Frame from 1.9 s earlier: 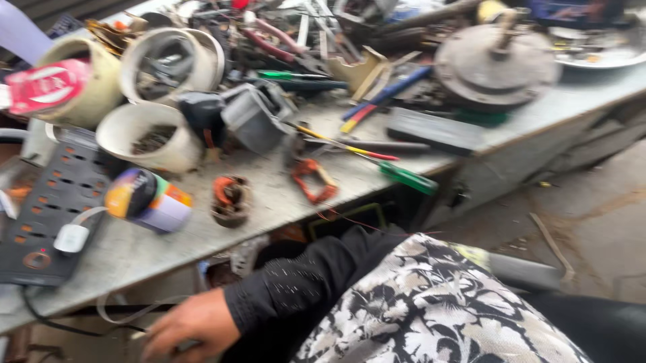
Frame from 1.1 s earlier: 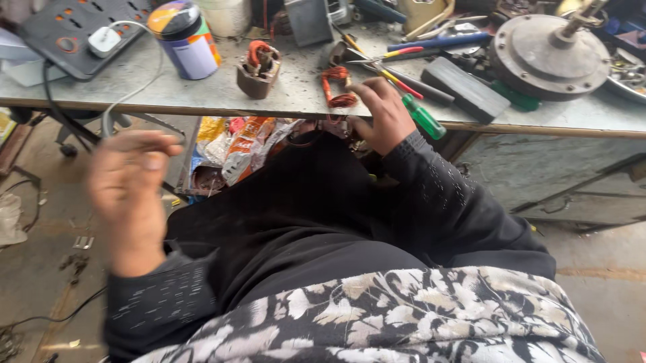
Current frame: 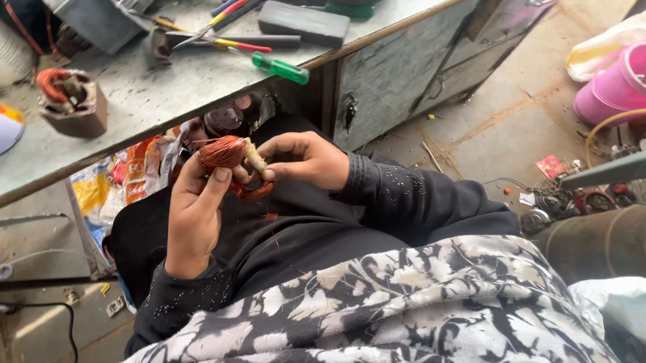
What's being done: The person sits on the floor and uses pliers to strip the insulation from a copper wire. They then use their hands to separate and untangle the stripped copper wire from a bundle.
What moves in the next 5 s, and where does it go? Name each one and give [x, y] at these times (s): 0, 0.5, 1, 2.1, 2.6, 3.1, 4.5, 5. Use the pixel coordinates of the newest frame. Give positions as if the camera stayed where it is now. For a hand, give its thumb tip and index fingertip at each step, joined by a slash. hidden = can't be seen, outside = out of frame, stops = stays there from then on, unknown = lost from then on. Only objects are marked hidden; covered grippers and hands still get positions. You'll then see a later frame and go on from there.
copper wire coil with cream insulation: [238, 163] [224, 173] [221, 185] [221, 163] [240, 175] [266, 194] [186, 189] [187, 192]
pliers with yellow and red handles: [220, 30] hidden hidden hidden [243, 119] [274, 125] [271, 215] [272, 209]
left hand: [225, 166]/[231, 144] [192, 166]/[208, 154] [209, 166]/[214, 165] [184, 134]/[201, 121] [241, 155]/[239, 140] [262, 171]/[259, 143] [148, 166]/[162, 160] [162, 169]/[167, 174]
right hand: [268, 175]/[252, 161] [257, 182]/[245, 169] [266, 191]/[260, 183] [275, 10]/[283, 10] [264, 164]/[248, 127] [295, 163]/[253, 143] [274, 221]/[239, 189] [271, 229]/[252, 215]

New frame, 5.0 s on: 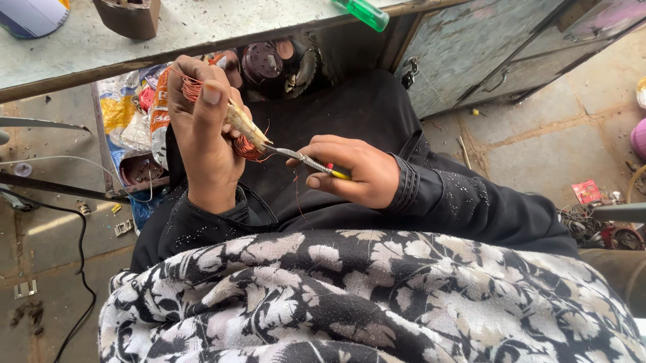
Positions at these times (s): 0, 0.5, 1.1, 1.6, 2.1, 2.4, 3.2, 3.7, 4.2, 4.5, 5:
copper wire coil with cream insulation: [232, 119] [232, 120] [228, 119] [239, 122] [242, 139] [246, 138] [247, 132] [242, 129] [247, 130] [245, 133] [252, 134]
pliers with yellow and red handles: [311, 163] [312, 159] [310, 162] [318, 155] [322, 153] [315, 164] [315, 173] [316, 166] [320, 163] stops
left hand: [212, 84]/[213, 95] [210, 86]/[212, 98] [207, 84]/[210, 89] [234, 92]/[218, 105] [260, 117]/[225, 126] [251, 111]/[230, 119] [226, 88]/[230, 104] [225, 98]/[226, 104] [231, 101]/[223, 104] [226, 107]/[219, 108] [234, 108]/[227, 111]
right hand: [309, 184]/[291, 164] [311, 182]/[297, 166] [313, 190]/[298, 177] [316, 173]/[308, 144] [318, 173]/[318, 148] [320, 184]/[319, 192] [317, 195]/[304, 205] [315, 186]/[306, 175] [317, 181]/[312, 159] [317, 181]/[314, 156] [319, 175]/[316, 142]

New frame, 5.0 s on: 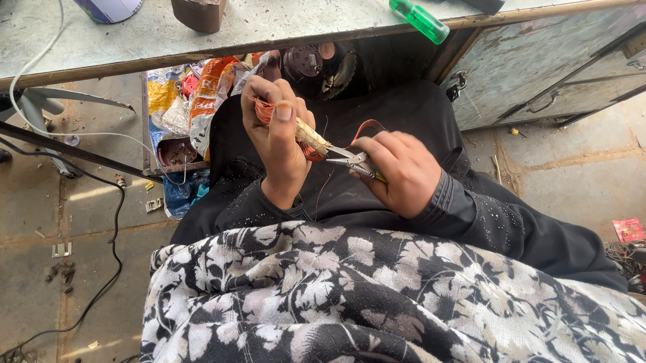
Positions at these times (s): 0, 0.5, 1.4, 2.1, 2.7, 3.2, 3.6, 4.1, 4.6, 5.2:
copper wire coil with cream insulation: [299, 129] [298, 135] [353, 155] [338, 155] [340, 150] [331, 154] [326, 142] [278, 120] [275, 126] [275, 140]
pliers with yellow and red handles: [360, 162] [365, 158] [380, 194] [363, 157] [361, 153] [364, 165] [363, 149] [348, 179] stops
left hand: [287, 102]/[277, 105] [313, 118]/[286, 118] [391, 155]/[368, 146] [361, 168]/[368, 146] [357, 154]/[358, 137] [348, 149]/[345, 142] [336, 125]/[336, 110] [249, 78]/[255, 79] [246, 88]/[251, 99] [251, 117]/[248, 117]
right hand: [355, 175]/[356, 143] [357, 171]/[365, 146] [386, 226]/[387, 249] [361, 197]/[342, 175] [354, 196]/[343, 156] [377, 225]/[335, 165] [369, 195]/[346, 157] [366, 218]/[345, 185] [365, 210]/[349, 169] [372, 206]/[354, 163]

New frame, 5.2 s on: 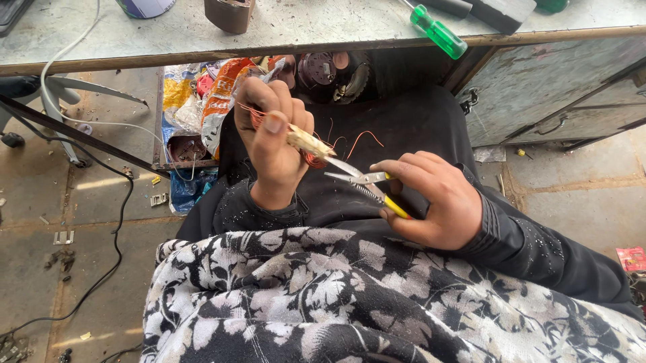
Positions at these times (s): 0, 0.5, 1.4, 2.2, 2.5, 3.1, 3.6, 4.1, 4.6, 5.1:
copper wire coil with cream insulation: [299, 139] [295, 141] [331, 109] [317, 106] [354, 117] [309, 125] [309, 139] [308, 140] [311, 145] [312, 134]
pliers with yellow and red handles: [367, 183] [366, 179] [394, 119] [373, 132] [390, 130] [382, 154] [376, 165] [370, 170] [366, 187] [376, 162]
left hand: [279, 115]/[273, 115] [268, 115]/[266, 115] [310, 93]/[304, 95] [304, 88]/[293, 90] [359, 116]/[346, 109] [268, 81]/[285, 105] [264, 96]/[284, 118] [281, 94]/[287, 120] [306, 90]/[307, 120] [284, 87]/[290, 113]
right hand: [387, 211]/[374, 167] [387, 209]/[373, 162] [417, 125]/[418, 104] [391, 158]/[386, 129] [392, 165]/[380, 143] [402, 178]/[398, 140] [397, 188]/[385, 145] [393, 196]/[384, 165] [388, 226]/[364, 221] [389, 191]/[379, 151]

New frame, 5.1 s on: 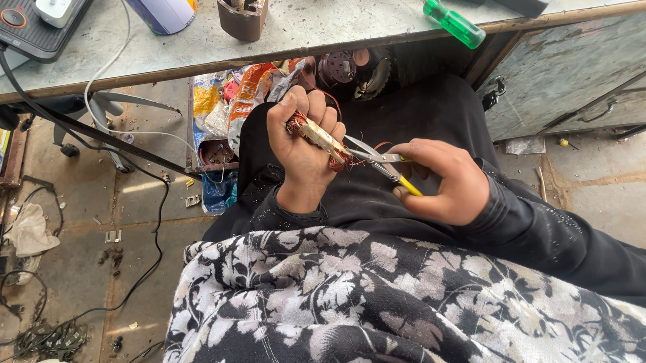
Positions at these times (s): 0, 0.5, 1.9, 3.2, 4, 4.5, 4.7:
copper wire coil with cream insulation: [319, 139] [323, 134] [314, 138] [326, 153] [329, 148] stops
pliers with yellow and red handles: [385, 163] [372, 195] [380, 164] [383, 182] [393, 171] [389, 159] [389, 162]
left hand: [289, 96]/[298, 120] [299, 89]/[300, 117] [276, 100]/[288, 124] [303, 109]/[307, 131] [302, 106]/[306, 127] [305, 111]/[309, 131] [302, 113]/[305, 131]
right hand: [399, 192]/[387, 153] [402, 200]/[373, 169] [396, 195]/[385, 157] [399, 215]/[378, 200] [404, 202]/[385, 167] [411, 182]/[398, 144] [410, 184]/[398, 147]

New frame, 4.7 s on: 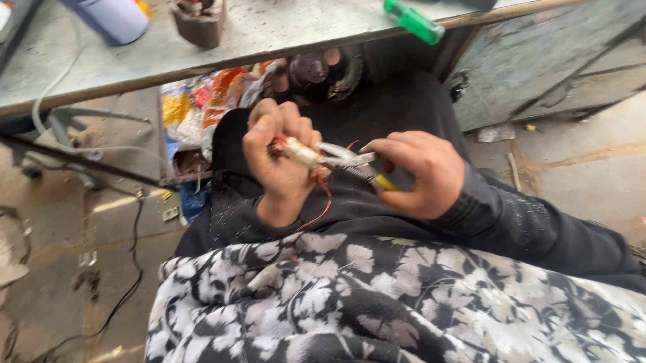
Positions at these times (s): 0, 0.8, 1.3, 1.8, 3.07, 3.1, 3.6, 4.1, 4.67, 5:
copper wire coil with cream insulation: [300, 153] [299, 155] [293, 165] [289, 159] [295, 151] [297, 152] [310, 161] [317, 130] [314, 113] [311, 115]
pliers with yellow and red handles: [359, 163] [361, 164] [355, 157] [354, 163] [361, 171] [361, 171] [354, 181] [369, 145] [366, 126] [363, 131]
left hand: [267, 120]/[273, 138] [262, 121]/[270, 138] [252, 131]/[267, 151] [248, 125]/[261, 144] [260, 122]/[264, 137] [260, 121]/[265, 137] [272, 126]/[281, 144] [311, 121]/[299, 117] [311, 100]/[301, 109] [296, 98]/[293, 107]
right hand: [381, 184]/[366, 148] [383, 179]/[369, 141] [378, 179]/[366, 137] [377, 185]/[365, 143] [385, 194]/[368, 152] [385, 195]/[367, 152] [370, 201]/[359, 169] [383, 164]/[378, 138] [380, 141]/[380, 117] [379, 131]/[376, 108]

